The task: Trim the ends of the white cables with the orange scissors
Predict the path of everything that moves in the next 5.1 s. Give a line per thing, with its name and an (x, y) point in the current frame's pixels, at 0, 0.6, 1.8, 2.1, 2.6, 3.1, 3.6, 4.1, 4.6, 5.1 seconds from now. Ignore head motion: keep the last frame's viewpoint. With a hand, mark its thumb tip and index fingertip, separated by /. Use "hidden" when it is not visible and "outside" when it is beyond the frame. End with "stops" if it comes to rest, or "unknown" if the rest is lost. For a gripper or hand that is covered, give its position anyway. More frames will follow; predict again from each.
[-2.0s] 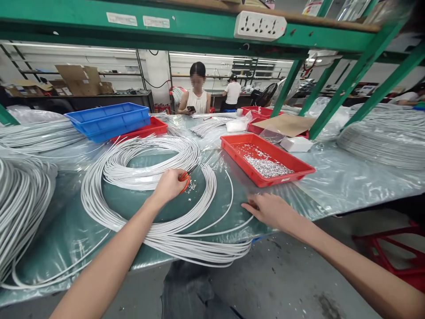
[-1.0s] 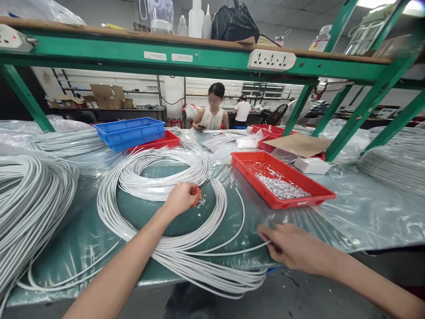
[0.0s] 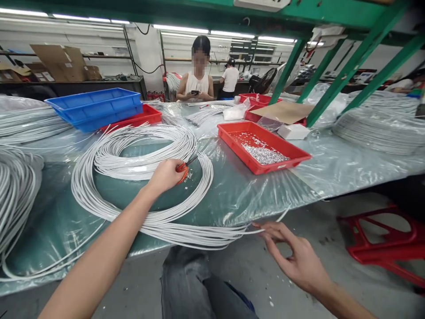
orange scissors: (183, 172) (175, 159) (182, 163) (188, 169) stops
white cable: hidden (211, 174) (215, 203) (214, 199) (214, 199) (214, 198) (215, 197) stops
left hand: (185, 170)/(179, 176) (180, 158)/(173, 167) (194, 161)/(191, 166) (194, 169)/(186, 175) (197, 169)/(188, 178) (201, 172)/(191, 179) (199, 170)/(189, 178) (201, 169)/(188, 179) stops
right hand: (266, 236)/(258, 228) (207, 141)/(207, 140) (196, 160)/(196, 170) (203, 151)/(202, 160) (202, 154)/(203, 164) (201, 155)/(203, 165) (202, 151)/(201, 163) (202, 153)/(202, 161) (204, 154)/(202, 158) (203, 149)/(203, 160)

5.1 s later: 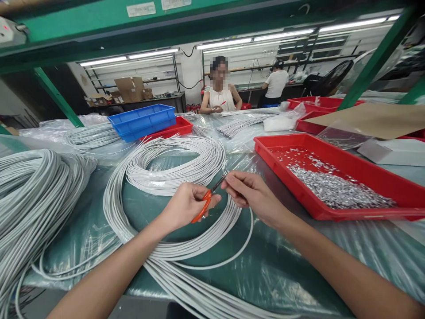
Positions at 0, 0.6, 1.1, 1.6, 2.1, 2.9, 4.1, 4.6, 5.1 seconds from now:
orange scissors: (208, 197) (208, 199) (208, 197) (207, 198) (208, 201) (208, 199) (206, 200) (195, 184) (196, 185)
white cable: (239, 253) (235, 245) (242, 248) (240, 249) (243, 255) (236, 249) (242, 258) (234, 255) (231, 257)
left hand: (224, 200)/(206, 210) (225, 203)/(211, 215) (223, 200)/(207, 211) (222, 201)/(206, 209) (222, 204)/(205, 209) (225, 202)/(207, 212) (227, 198)/(210, 211) (216, 182)/(208, 196) (214, 184)/(207, 200)
right hand: (225, 175)/(226, 190) (230, 180)/(224, 185) (228, 170)/(225, 186) (225, 179)/(222, 192) (224, 186)/(227, 201) (225, 184)/(223, 194) (226, 183)/(222, 192) (222, 183)/(216, 192) (220, 189)/(215, 198)

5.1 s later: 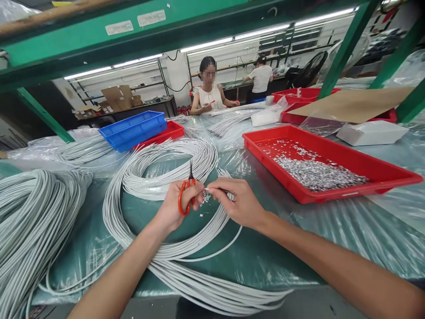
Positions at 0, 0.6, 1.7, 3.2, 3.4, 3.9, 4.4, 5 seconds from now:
orange scissors: (189, 187) (193, 200) (188, 198) (192, 189) (193, 188) (194, 189) (194, 189) (191, 187)
white cable: (224, 248) (228, 246) (225, 246) (232, 255) (232, 255) (233, 257) (232, 255) (234, 259)
left hand: (205, 184)/(200, 200) (211, 204)/(211, 206) (202, 201)/(195, 210) (208, 193)/(206, 187) (207, 194)/(203, 191) (203, 196)/(201, 193) (204, 195)/(203, 194) (204, 189)/(202, 191)
right hand: (210, 188)/(207, 197) (210, 196)/(215, 208) (207, 200)/(206, 206) (205, 186)/(209, 200) (206, 185)/(210, 200) (207, 187)/(208, 200) (210, 187)/(210, 196) (210, 184)/(210, 196)

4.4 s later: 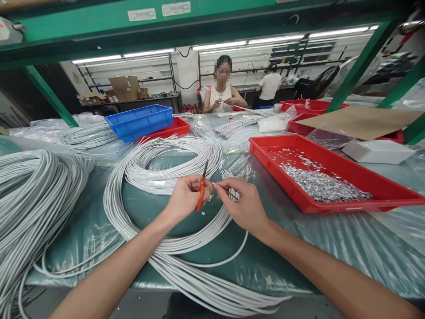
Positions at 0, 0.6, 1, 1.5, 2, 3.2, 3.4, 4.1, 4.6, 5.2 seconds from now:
orange scissors: (202, 186) (199, 183) (198, 185) (194, 185) (201, 181) (199, 180) (198, 179) (197, 175) (195, 176) (196, 182)
white cable: (236, 255) (238, 260) (235, 252) (244, 249) hidden (255, 260) (255, 260) (255, 260) (233, 277) hidden
left hand: (211, 192)/(210, 192) (212, 187)/(209, 188) (204, 188)/(204, 191) (197, 181)/(190, 189) (199, 184)/(196, 191) (199, 184)/(198, 189) (198, 183)/(197, 189) (195, 179)/(195, 183) (194, 179)/(193, 186) (197, 183)/(193, 188)
right hand: (218, 186)/(217, 194) (219, 183)/(217, 195) (226, 171)/(224, 181) (235, 165)/(237, 176) unknown

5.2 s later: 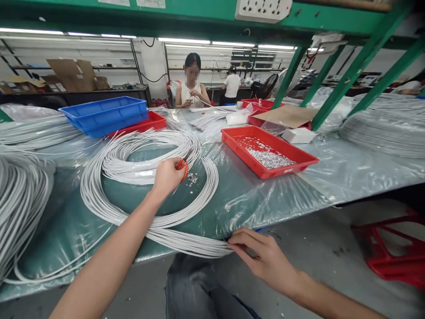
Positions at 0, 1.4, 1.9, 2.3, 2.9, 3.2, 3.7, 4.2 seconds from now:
orange scissors: (183, 167) (195, 176) stops
left hand: (185, 167)/(182, 173) (203, 176)/(189, 181) (205, 178)/(194, 184) (201, 178)/(190, 182) (206, 177)/(193, 185) stops
right hand: (234, 243)/(229, 246) (207, 160)/(209, 171) (211, 160)/(208, 172) (209, 160)/(209, 173) (209, 160)/(207, 169) (207, 163)/(207, 168) (211, 162)/(209, 165) (208, 165)/(207, 169)

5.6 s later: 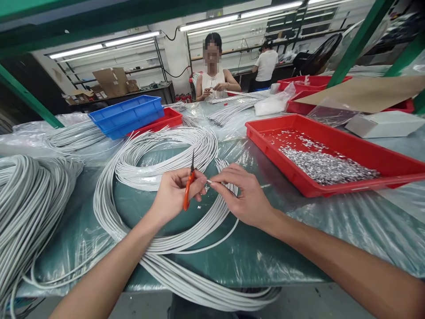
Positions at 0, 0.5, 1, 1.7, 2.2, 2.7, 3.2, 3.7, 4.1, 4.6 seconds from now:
orange scissors: (191, 180) (193, 182) (200, 187) (200, 190) (199, 190) (201, 190) (202, 191) stops
white cable: (226, 237) (224, 236) (225, 236) (223, 235) (223, 236) (223, 233) (224, 229) stops
left hand: (211, 181)/(206, 185) (210, 181)/(204, 188) (209, 192)/(196, 198) (213, 193)/(196, 201) (212, 191)/(190, 199) (214, 193)/(199, 203) (215, 192)/(198, 204) (216, 192)/(197, 203) (217, 195)/(199, 206) (220, 197)/(201, 208)
right hand: (213, 182)/(210, 191) (214, 176)/(214, 188) (216, 171)/(215, 181) (217, 173)/(216, 184) (214, 175)/(217, 184) (216, 174)/(217, 184) (218, 176)/(217, 182) (217, 172)/(217, 183) (219, 175)/(222, 187) (223, 174)/(221, 179)

